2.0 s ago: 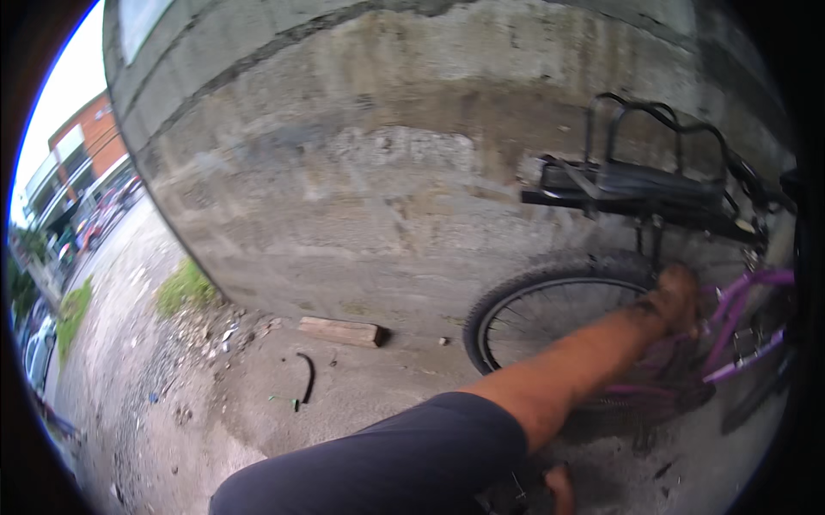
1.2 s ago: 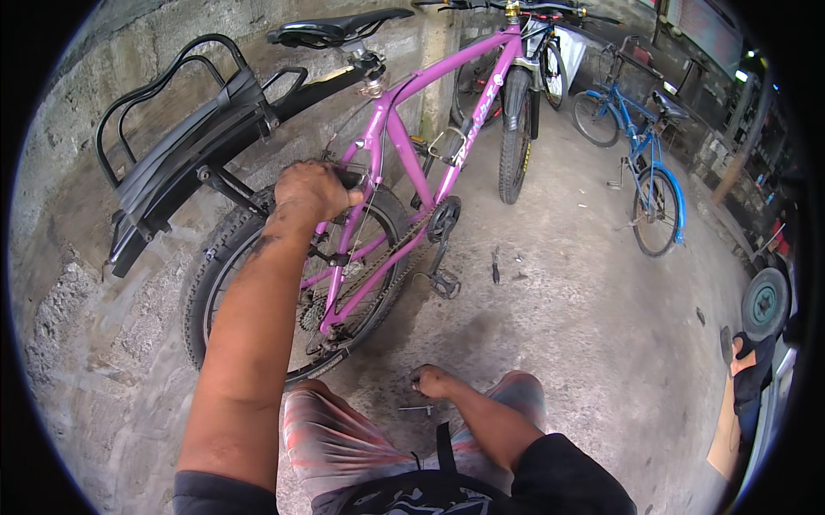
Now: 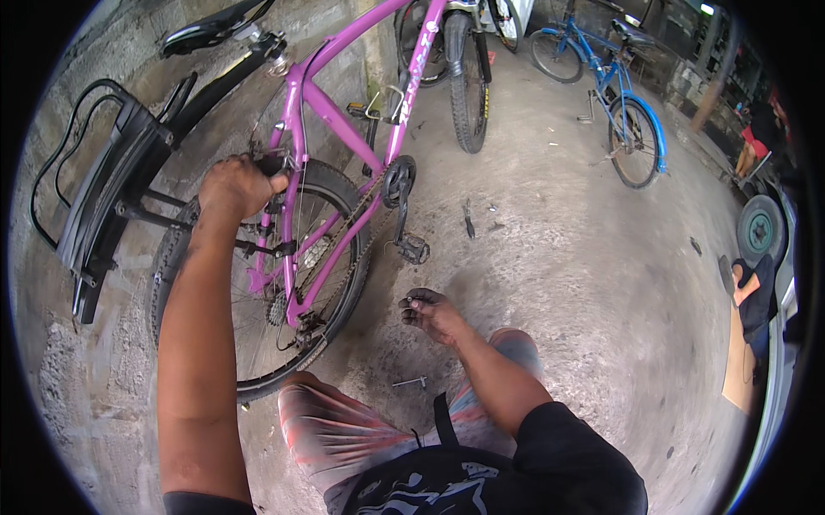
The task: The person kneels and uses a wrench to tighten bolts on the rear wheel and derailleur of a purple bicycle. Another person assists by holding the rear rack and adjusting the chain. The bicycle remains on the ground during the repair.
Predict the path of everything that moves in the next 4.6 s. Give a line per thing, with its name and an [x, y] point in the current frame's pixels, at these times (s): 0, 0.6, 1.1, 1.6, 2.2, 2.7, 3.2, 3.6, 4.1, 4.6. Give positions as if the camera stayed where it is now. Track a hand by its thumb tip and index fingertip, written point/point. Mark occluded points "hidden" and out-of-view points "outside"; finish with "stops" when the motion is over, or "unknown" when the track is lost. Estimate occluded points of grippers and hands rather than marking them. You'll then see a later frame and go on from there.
small metal bolt: hidden hidden hidden hidden hidden hidden hidden [660, 236] [511, 290] hidden
right hand: [413, 301]/[408, 294] [409, 305]/[407, 297] [421, 299]/[416, 293] [532, 246]/[532, 240] [662, 242]/[659, 235] [701, 230]/[695, 212] [701, 225]/[696, 199] [675, 242]/[663, 215] [510, 254]/[500, 259] [429, 328]/[423, 328]

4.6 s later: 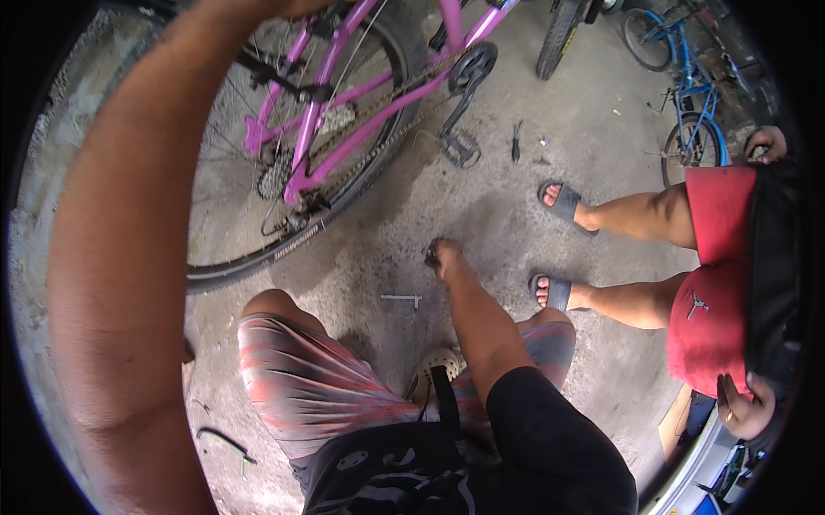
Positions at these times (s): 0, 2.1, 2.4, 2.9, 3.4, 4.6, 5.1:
left hand: outside [349, 4]/outside [353, 2]/outside [346, 1]/outside [349, 3]/outside outside outside
right hand: [435, 240]/[428, 239] [335, 36]/[341, 25] [331, 29]/[338, 18] [328, 39]/[330, 21] [339, 32]/[353, 11] [343, 29]/[348, 29] [346, 24]/[350, 33]

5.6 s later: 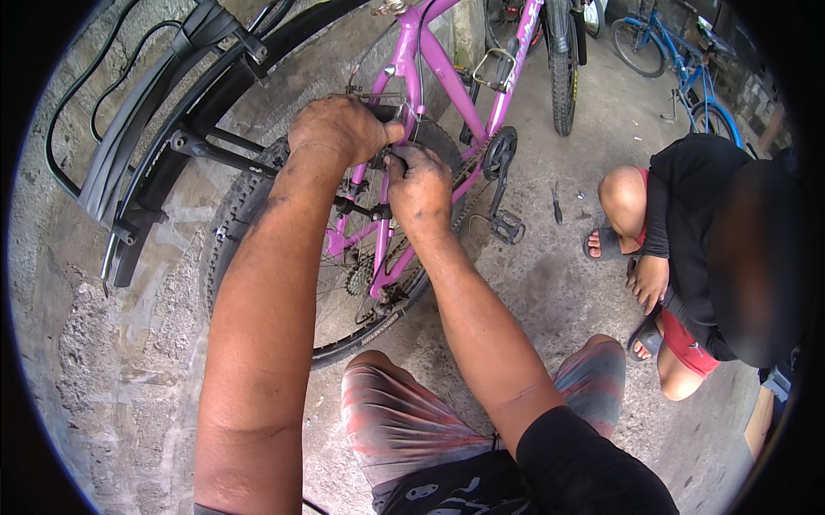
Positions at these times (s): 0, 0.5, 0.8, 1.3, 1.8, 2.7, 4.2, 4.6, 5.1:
small silver socket wrench: hidden hidden hidden hidden hidden [476, 368] [409, 172] [407, 173] [411, 165]
left hand: [401, 134]/[348, 124] [402, 128]/[344, 126] [400, 134]/[346, 122] [399, 135]/[344, 125] [405, 127]/[347, 127] [421, 112]/[361, 105] [404, 124]/[343, 113] [404, 123]/[345, 112] [396, 124]/[346, 110]
right hand: [391, 159]/[396, 156] [389, 157]/[394, 162] [393, 150]/[395, 157] [393, 152]/[396, 158] [391, 161]/[399, 155] [480, 354]/[497, 359] [406, 179]/[403, 162] [405, 175]/[405, 160] [403, 170]/[406, 164]

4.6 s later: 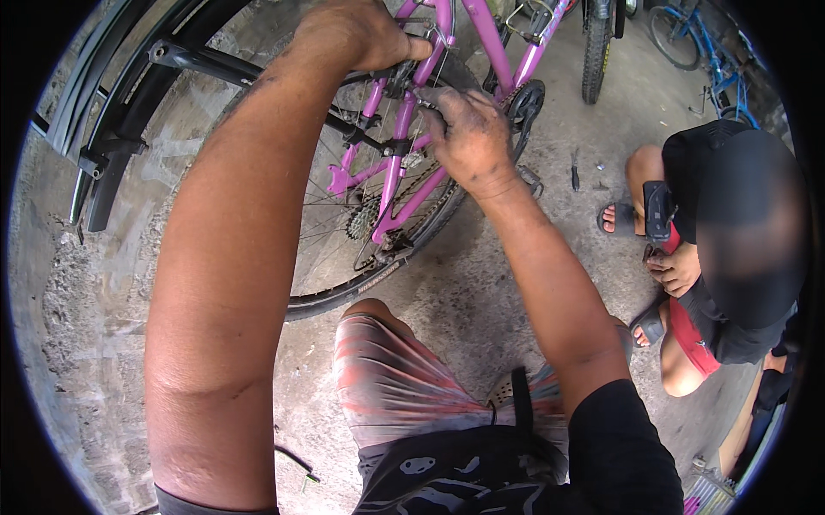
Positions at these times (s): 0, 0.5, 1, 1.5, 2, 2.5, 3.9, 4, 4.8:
small silver socket wrench: [427, 108] [431, 100] [417, 96] [423, 99] [419, 103] [413, 97] [414, 95] stops
right hand: [424, 110]/[426, 93] [422, 105]/[425, 99] [420, 107]/[421, 84] [411, 96]/[404, 106] [421, 116]/[426, 92] [437, 113]/[423, 90] [406, 96]/[417, 99] [405, 94]/[415, 99] [427, 107]/[427, 95]

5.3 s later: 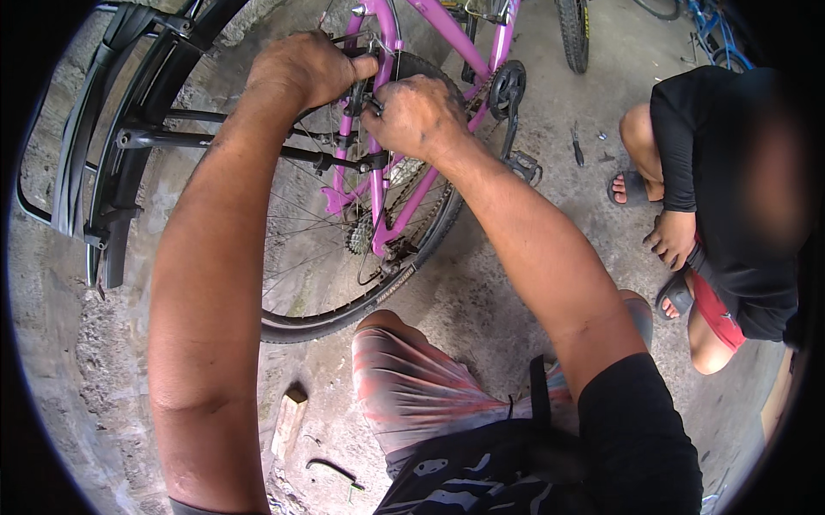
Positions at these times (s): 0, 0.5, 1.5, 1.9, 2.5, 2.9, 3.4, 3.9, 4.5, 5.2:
left hand: [373, 69]/[319, 65] [380, 67]/[313, 69] [330, 91]/[312, 75] [333, 95]/[314, 76] [334, 97]/[314, 77] [331, 92]/[331, 59] [322, 100]/[315, 76] [395, 78]/[319, 79] [386, 59]/[323, 54] [393, 78]/[337, 53]
right hand: [368, 114]/[390, 114] [366, 110]/[386, 119] [363, 116]/[381, 118] [370, 114]/[387, 116] [374, 115]/[392, 109] [371, 128]/[379, 108] [366, 127]/[376, 114] [376, 129]/[383, 115] [378, 114]/[388, 98] [380, 123]/[391, 99]

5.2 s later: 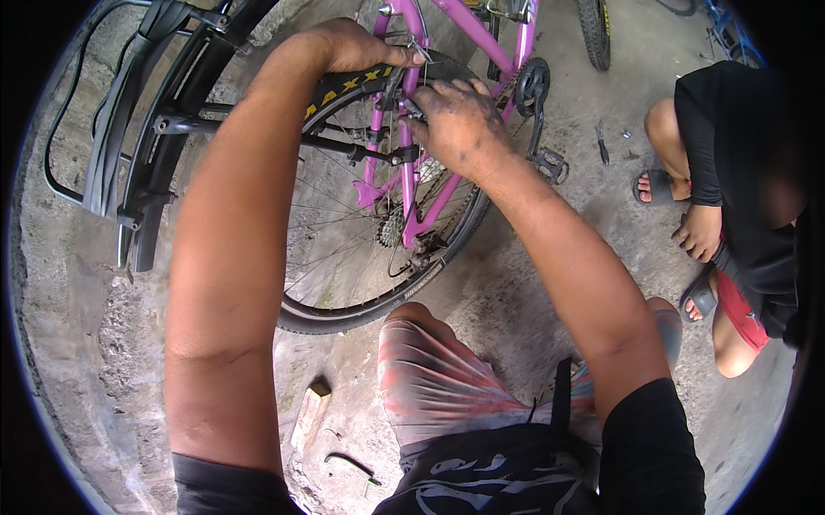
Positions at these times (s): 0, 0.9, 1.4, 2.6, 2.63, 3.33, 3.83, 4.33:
small silver socket wrench: [412, 111] [411, 106] [411, 101] [406, 99] [403, 99] [423, 100] [415, 146] [409, 103]
right hand: [409, 117]/[419, 95] [411, 110]/[419, 92] [399, 101]/[414, 104] [414, 118]/[424, 110] [416, 118]/[425, 109] [406, 106]/[412, 105] [400, 106]/[391, 114] [397, 107]/[404, 119]

